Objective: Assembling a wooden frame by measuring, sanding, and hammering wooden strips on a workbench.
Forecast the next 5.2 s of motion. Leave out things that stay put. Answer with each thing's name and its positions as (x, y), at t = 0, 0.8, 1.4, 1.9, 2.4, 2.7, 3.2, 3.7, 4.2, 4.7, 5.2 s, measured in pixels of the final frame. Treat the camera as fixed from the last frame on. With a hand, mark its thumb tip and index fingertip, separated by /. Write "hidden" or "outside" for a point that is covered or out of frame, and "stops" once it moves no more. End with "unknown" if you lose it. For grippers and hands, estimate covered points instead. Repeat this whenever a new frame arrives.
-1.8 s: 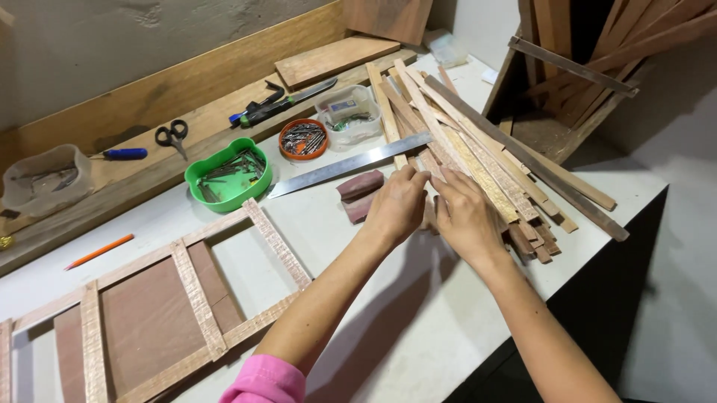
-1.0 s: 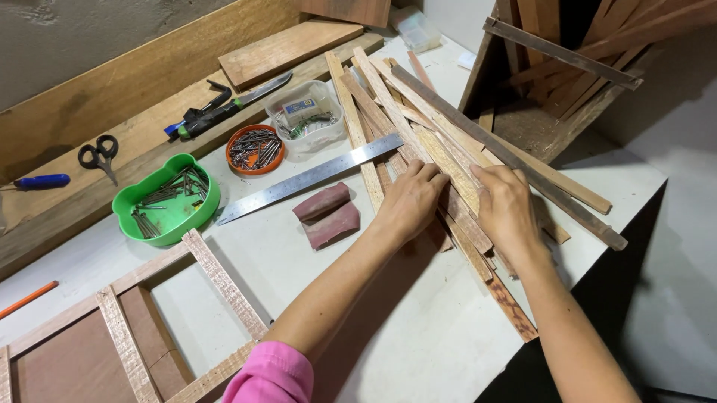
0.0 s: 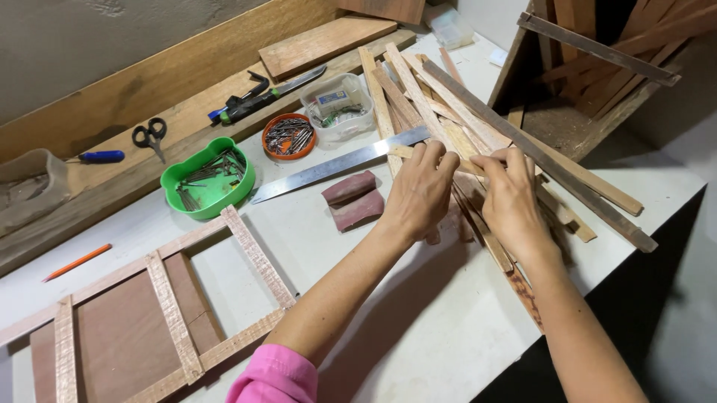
short light wooden strip: (454, 162) (368, 225) (339, 246) (341, 249) (341, 249) (341, 249) (341, 249) (341, 249) (341, 249) (351, 242) (354, 230)
ladder-shaped wooden frame: (118, 330) (118, 330) (118, 330) (120, 335) (131, 325) (126, 318) (117, 312) (112, 314) (103, 326) (102, 334) (102, 334)
reddish-brown wooden board: (123, 334) (123, 334) (123, 334) (123, 334) (123, 334) (117, 340) (101, 349) (91, 355) (90, 366) stops
left hand: (442, 179)/(449, 165) (344, 265)/(345, 250) (322, 291)/(321, 277) (208, 347)/(199, 319) (196, 354)/(189, 324) (192, 348)/(185, 316) (183, 351)/(176, 318) (196, 346)/(192, 315) (259, 307)/(256, 280) (325, 265)/(320, 257) (337, 268)/(337, 257)
right hand: (496, 182)/(479, 160) (383, 247)/(352, 234) (351, 264)/(320, 256) (226, 338)/(190, 310) (221, 345)/(176, 306) (217, 337)/(175, 301) (207, 343)/(169, 307) (219, 338)/(185, 303) (278, 299)/(252, 268) (342, 211)/(318, 193) (339, 210)/(331, 202)

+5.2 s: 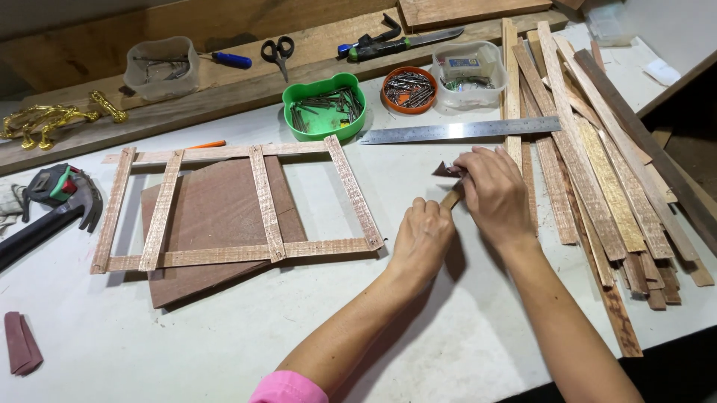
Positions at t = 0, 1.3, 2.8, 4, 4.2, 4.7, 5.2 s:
short light wooden strip: (450, 200) (435, 207) (436, 205) (438, 194) (434, 206) (440, 196) (435, 205)
folded maroon sandpaper: (454, 172) (442, 189) (456, 173) (442, 201) (460, 173) (442, 211) (458, 166)
left hand: (432, 228)/(437, 217) (419, 238)/(422, 228) (415, 243)/(420, 235) (415, 238)/(419, 222) (413, 242)/(419, 234) (413, 237)/(419, 221) (411, 236)/(419, 231)
right hand: (461, 171)/(459, 161) (458, 198)/(439, 178) (478, 188)/(452, 162) (456, 220)/(428, 188) (477, 189)/(451, 160) (446, 231)/(424, 203) (480, 185)/(457, 157)

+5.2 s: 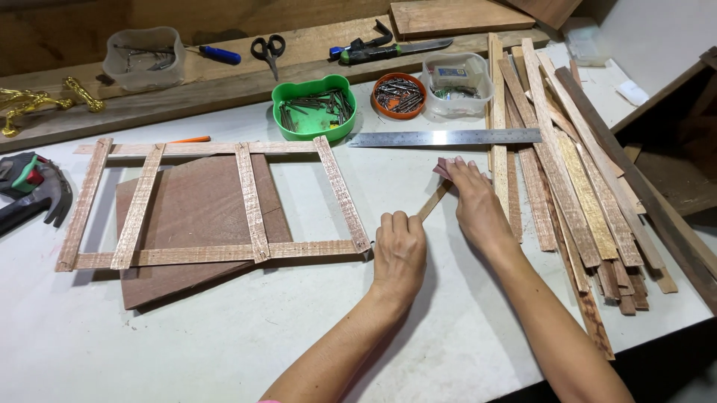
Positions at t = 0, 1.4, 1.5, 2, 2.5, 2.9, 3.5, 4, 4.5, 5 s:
short light wooden strip: (427, 209) (439, 203) (441, 198) (429, 214) (429, 214) (440, 201) (431, 213) (440, 197) (427, 212) (426, 213)
folded maroon sandpaper: (450, 171) (435, 217) (435, 211) (435, 199) (453, 185) (429, 216) (460, 174) (438, 212) (435, 200) (449, 192)
left hand: (404, 238)/(413, 233) (410, 248)/(418, 231) (408, 247)/(417, 233) (406, 248)/(415, 240) (406, 249)/(416, 245) (410, 247)/(416, 239) (404, 245)/(412, 246) (406, 247)/(414, 241) (403, 244)/(411, 244) (401, 258)/(409, 232)
right hand: (472, 191)/(451, 162) (443, 240)/(420, 210) (450, 231)/(422, 203) (468, 220)/(436, 188) (479, 201)/(442, 172) (448, 232)/(422, 204) (481, 196)/(451, 166) (454, 233)/(425, 202) (463, 217)/(434, 189) (467, 209)/(436, 181)

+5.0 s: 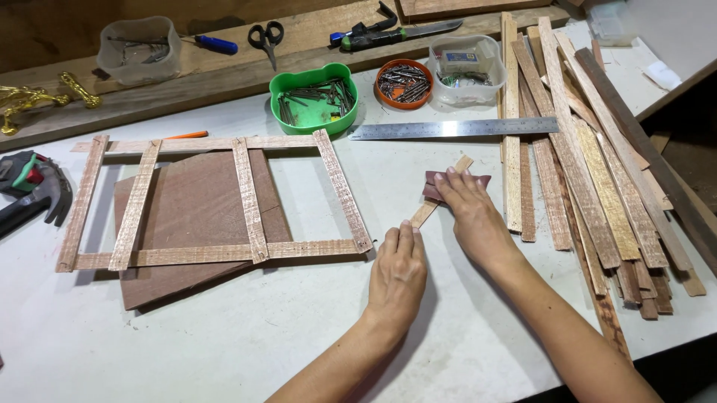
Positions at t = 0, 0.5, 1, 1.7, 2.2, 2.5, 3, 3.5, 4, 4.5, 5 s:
short light wooden strip: (427, 208) (437, 195) (438, 212) (445, 194) (442, 187) (453, 189) (461, 208) (455, 203) (436, 188) (448, 199) (450, 194)
folded maroon sandpaper: (451, 186) (441, 206) (457, 203) (455, 205) (462, 211) (471, 202) (452, 174) (445, 175) (460, 194) (416, 170) (413, 163)
left hand: (402, 255)/(409, 228) (401, 258)/(408, 229) (412, 248)/(414, 236) (427, 209)/(440, 188) (441, 205)/(441, 200) (445, 216)/(459, 200) (437, 191)/(446, 179) (426, 193)/(437, 175) (444, 222)/(455, 199) (402, 189)/(412, 171) (397, 185)/(405, 169)
right hand: (471, 203)/(438, 174) (462, 227)/(428, 195) (474, 222)/(450, 190) (471, 207)/(471, 175) (474, 224)/(467, 206) (470, 240)/(466, 226) (476, 254)/(471, 221) (482, 255)/(469, 226) (470, 240)/(463, 223) (467, 233)/(470, 210) (467, 228)/(470, 202)

